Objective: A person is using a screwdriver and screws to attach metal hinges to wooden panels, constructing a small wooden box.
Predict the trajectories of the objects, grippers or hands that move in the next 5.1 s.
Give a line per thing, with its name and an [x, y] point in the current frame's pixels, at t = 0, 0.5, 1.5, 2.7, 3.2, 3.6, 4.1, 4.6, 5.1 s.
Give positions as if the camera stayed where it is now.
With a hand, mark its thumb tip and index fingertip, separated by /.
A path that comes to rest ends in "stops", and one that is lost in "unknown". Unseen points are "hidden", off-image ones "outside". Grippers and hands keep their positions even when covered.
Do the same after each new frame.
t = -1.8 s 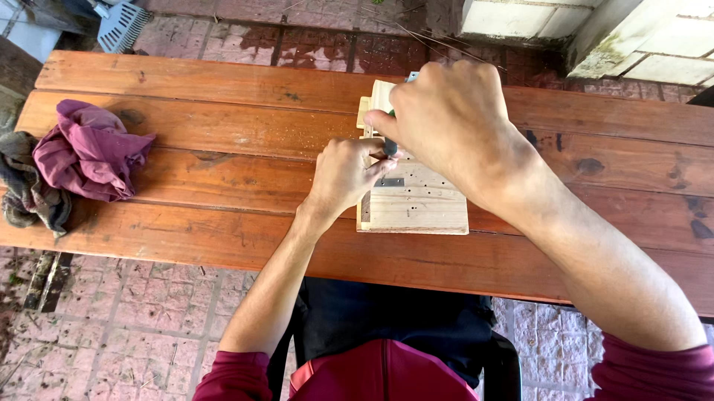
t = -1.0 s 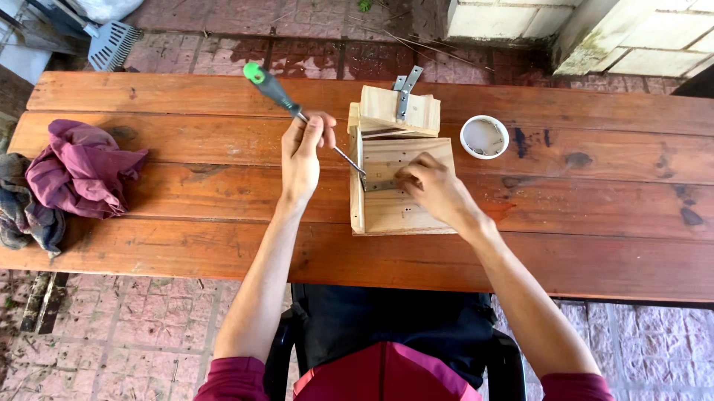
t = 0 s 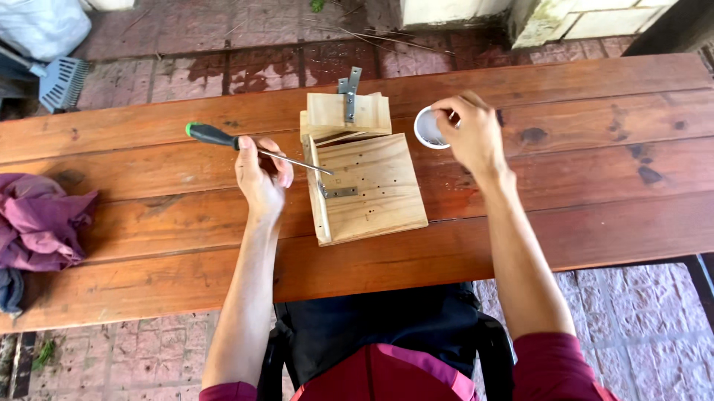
green and black screwdriver: [250, 146] [269, 150] [265, 150] [269, 160] [333, 159] [348, 152] [345, 153] [346, 150] [350, 147]
left hand: [241, 140]/[275, 146] [266, 145]/[297, 133] [263, 144]/[297, 137] [280, 153]/[308, 162] [343, 165]/[330, 181] [357, 160]/[335, 175] [357, 165]/[341, 170] [360, 161]/[343, 169] [360, 161]/[340, 164]
right hand: [439, 113]/[433, 107] [439, 129]/[445, 134] [353, 185]/[350, 183] [344, 194]/[354, 184] [353, 198]/[352, 175] [372, 123]/[354, 95] [314, 145]/[362, 115] [325, 131]/[370, 118] [334, 129]/[379, 116]

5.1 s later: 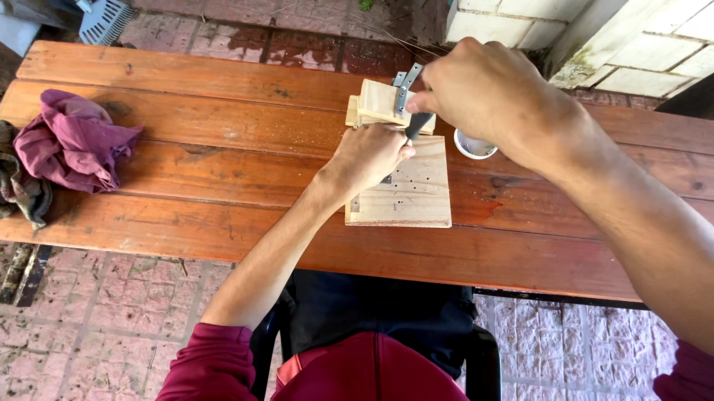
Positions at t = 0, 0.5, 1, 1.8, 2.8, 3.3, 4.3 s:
green and black screwdriver: [411, 134] [410, 133] [409, 134] [409, 134] [408, 134] [402, 133] [390, 137]
left hand: [410, 151]/[390, 150] [407, 153]/[388, 153] [406, 156]/[387, 159] [406, 157]/[391, 160] [404, 163]/[389, 155] [402, 165]/[387, 159] [385, 165]/[368, 160]
right hand: [411, 109]/[454, 107] [403, 106]/[440, 102] [398, 92]/[458, 115] [416, 112]/[446, 106] [394, 107]/[433, 113] [414, 137]/[416, 124] [394, 146]/[398, 126]

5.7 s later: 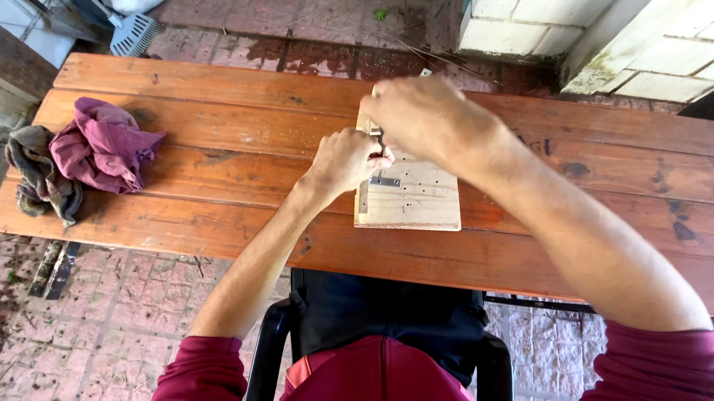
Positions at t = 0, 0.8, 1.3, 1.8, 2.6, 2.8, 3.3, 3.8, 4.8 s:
green and black screwdriver: [383, 141] [535, 153] [473, 191] stops
small wooden panel with metal bracket: [399, 109] [399, 109] [399, 109] [399, 109] [407, 112] [409, 114] [439, 119] [442, 113] [453, 105]
left hand: [389, 164]/[382, 162] [339, 128]/[354, 128] [337, 140]/[349, 151] [345, 145]/[354, 144] [348, 148]/[353, 129] [351, 176]/[356, 147] [390, 222]/[349, 168] [361, 202]/[356, 184] [364, 203]/[356, 187]
right hand: [405, 135]/[388, 123] [554, 164]/[548, 148] [492, 162]/[494, 159] [483, 153]/[477, 150] [422, 143]/[436, 93] [427, 140]/[435, 92] [445, 149]/[472, 102] [444, 149]/[473, 103] [450, 141]/[480, 102]

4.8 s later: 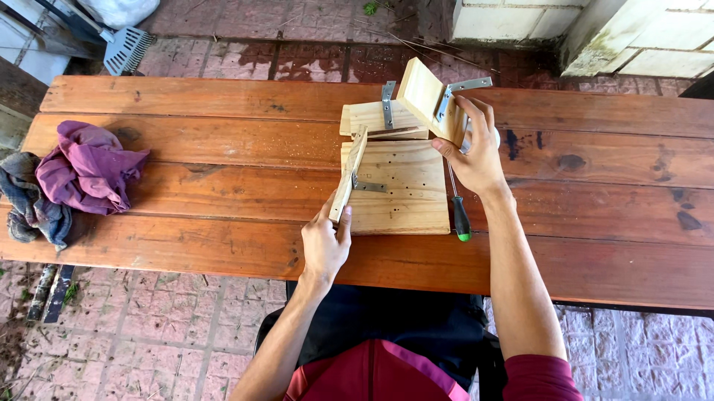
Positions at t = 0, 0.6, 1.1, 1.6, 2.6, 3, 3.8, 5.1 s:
square wooden base with attached side wall: [390, 186] [405, 185] [356, 215] [356, 208] [359, 200] [357, 199] [358, 193] [357, 193]
small wooden panel with metal bracket: [433, 102] [442, 99] [418, 114] [402, 131] [406, 185] [420, 187] [407, 186] [405, 181]
left hand: [347, 210]/[339, 194] [355, 209]/[351, 184] [311, 186]/[310, 187] [306, 211]/[292, 203] [332, 163]/[321, 151] [315, 176]/[309, 167] [374, 216]/[375, 207] [360, 210]/[363, 181]
right hand: [430, 142]/[457, 98] [443, 137]/[473, 96] [424, 149]/[445, 104] [410, 168]/[416, 127] [426, 216]/[429, 184] [433, 178]/[436, 127] [402, 143]/[407, 161] [391, 167]/[411, 148]

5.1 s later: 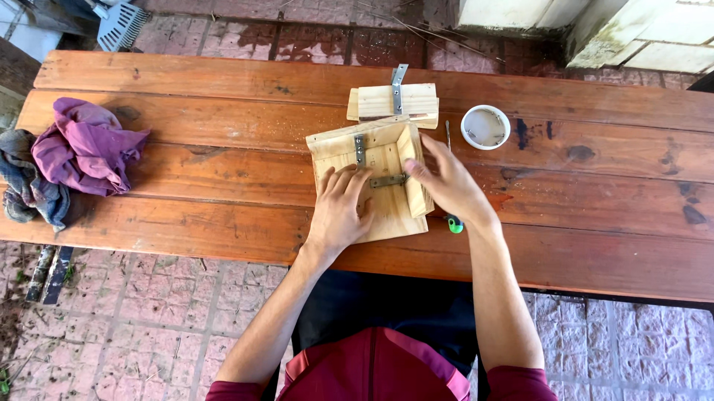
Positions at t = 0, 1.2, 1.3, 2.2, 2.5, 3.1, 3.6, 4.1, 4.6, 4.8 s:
green and black screwdriver: [452, 187] [452, 187] [452, 187] [452, 187] [452, 187] [452, 187] [452, 187] [452, 187] [451, 185] [463, 177]
small wooden panel with metal bracket: [415, 170] [385, 171] stops
left hand: [369, 199]/[373, 170] [371, 194]/[373, 190] stops
right hand: [405, 155]/[423, 136] [473, 131]/[468, 127] [481, 125]/[477, 118] [381, 179]/[382, 180] [377, 183]/[382, 177] [377, 178]/[376, 178] [375, 183]/[381, 180] [372, 178]/[377, 178] [435, 218]/[464, 192] [469, 204]/[480, 187]

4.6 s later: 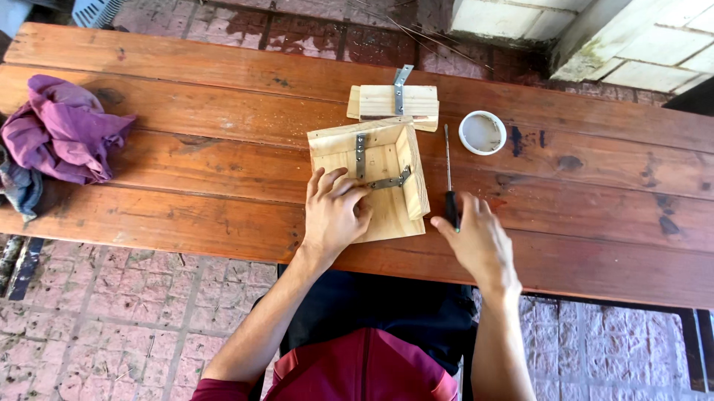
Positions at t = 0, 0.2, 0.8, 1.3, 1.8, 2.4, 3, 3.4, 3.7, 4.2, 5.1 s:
green and black screwdriver: [450, 188] [462, 181] [442, 171] [391, 154] [394, 151] [380, 154] [370, 157] [412, 157] [450, 156] [525, 155] [469, 194]
left hand: [360, 203]/[369, 191] [361, 200]/[368, 192] [378, 184]/[384, 158] [384, 180]/[392, 168] [383, 182]/[389, 174] [381, 184]/[385, 176] [378, 174]/[382, 174] [378, 181]/[371, 191] [376, 178]/[371, 184] [372, 182]/[376, 167] [377, 184]/[380, 179]
right hand: [433, 220]/[461, 196] [467, 207]/[478, 192] [476, 173]/[494, 136] [411, 146]/[390, 110] [368, 120]/[439, 134] [407, 142]/[396, 140] [349, 127]/[409, 142] [386, 152]/[391, 160] [385, 136]/[389, 150] [526, 163]/[520, 150] [483, 117]/[485, 114]

